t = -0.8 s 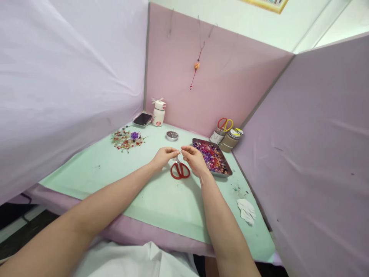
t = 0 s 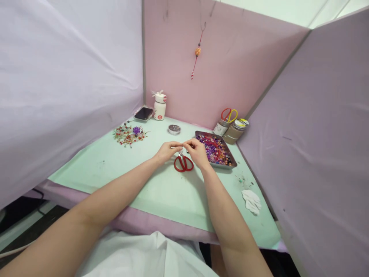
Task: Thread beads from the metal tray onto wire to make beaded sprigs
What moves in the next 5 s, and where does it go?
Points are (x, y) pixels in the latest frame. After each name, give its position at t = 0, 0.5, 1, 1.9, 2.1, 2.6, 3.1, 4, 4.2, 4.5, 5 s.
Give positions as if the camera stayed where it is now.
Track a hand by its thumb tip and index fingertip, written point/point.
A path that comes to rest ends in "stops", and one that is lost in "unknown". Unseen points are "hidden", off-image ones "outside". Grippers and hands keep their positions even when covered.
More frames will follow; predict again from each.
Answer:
left hand: (185, 148)/(185, 146) (186, 149)/(187, 150) (185, 149)/(185, 151) (179, 152)/(182, 148) stops

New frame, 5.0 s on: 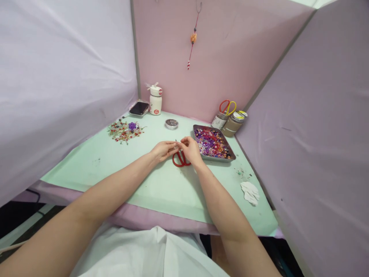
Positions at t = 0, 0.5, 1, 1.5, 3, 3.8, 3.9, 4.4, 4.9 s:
thin wire with small beads: (178, 145) (178, 145) (179, 146) (179, 149) (180, 142) (181, 140) (181, 139) (183, 136) (184, 139)
left hand: (177, 145)/(178, 143) (176, 145)/(179, 142) (179, 148)/(182, 147) (183, 153)/(185, 152) (178, 142)/(179, 137) (178, 139)/(177, 137) (177, 138)/(176, 136) (179, 137)/(179, 135) (181, 140)/(183, 138)
right hand: (180, 142)/(181, 142) (179, 144)/(178, 148) (181, 144)/(178, 144) (180, 145)/(179, 148) (185, 136)/(185, 138) (183, 136)/(183, 138) (183, 136)/(183, 138) (186, 134)/(186, 133) (186, 136)/(184, 136)

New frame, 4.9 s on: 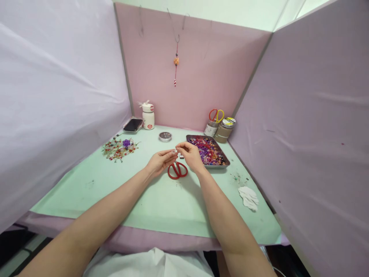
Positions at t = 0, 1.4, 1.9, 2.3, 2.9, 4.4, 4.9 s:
right hand: (178, 148)/(176, 148) (179, 154)/(177, 153) stops

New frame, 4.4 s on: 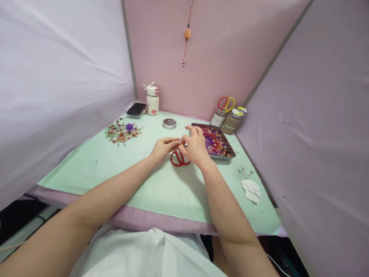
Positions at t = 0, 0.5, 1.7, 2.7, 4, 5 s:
left hand: (181, 141)/(181, 140) (181, 142)/(180, 139) (180, 141)/(177, 139) (174, 138)/(171, 139) (171, 138)/(175, 140) (178, 139)/(177, 137)

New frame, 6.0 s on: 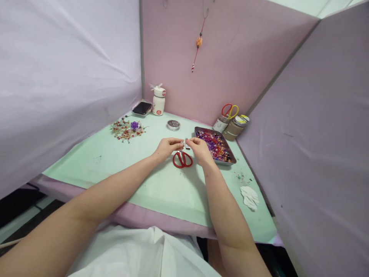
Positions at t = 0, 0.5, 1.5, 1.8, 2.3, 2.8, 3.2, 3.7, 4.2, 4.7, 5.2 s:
left hand: (187, 144)/(185, 142) (185, 144)/(184, 141) (179, 138)/(182, 139) (174, 136)/(175, 138) (173, 136)/(174, 138) (179, 142)/(177, 145) (179, 143)/(177, 144) (175, 144)/(175, 146) (177, 146)/(176, 148) (182, 143)/(176, 145) (179, 142)/(178, 142)
right hand: (187, 141)/(187, 144) (186, 142)/(186, 145) (181, 140)/(181, 145) (181, 141)/(182, 145) (182, 142)/(182, 146) (183, 142)/(183, 145) (184, 141)/(183, 144) (184, 144)/(183, 147) (185, 142)/(184, 144) (186, 137)/(184, 138) (183, 140)/(181, 140)

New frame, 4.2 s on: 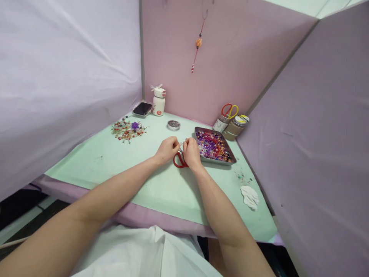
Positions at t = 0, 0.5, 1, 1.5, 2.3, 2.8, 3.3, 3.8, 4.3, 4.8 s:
thin wire with small beads: (182, 145) (182, 143) (179, 142) (179, 143) (181, 143) (182, 143) (182, 142) stops
left hand: (178, 146)/(177, 148) (182, 144)/(176, 145) (179, 142)/(178, 142) (181, 144)/(178, 143) (183, 145)/(181, 143) (180, 144)/(181, 143) (178, 142)/(180, 142) (178, 138)/(181, 138) (183, 140)/(183, 137) (181, 139)/(181, 136)
right hand: (186, 142)/(185, 144) (186, 137)/(184, 139) (183, 140)/(181, 140) (181, 142)/(179, 142) (183, 141)/(181, 142) (186, 140)/(185, 143) (185, 139)/(186, 140) (185, 137)/(184, 136) (186, 136)/(185, 139) (185, 138)/(185, 140)

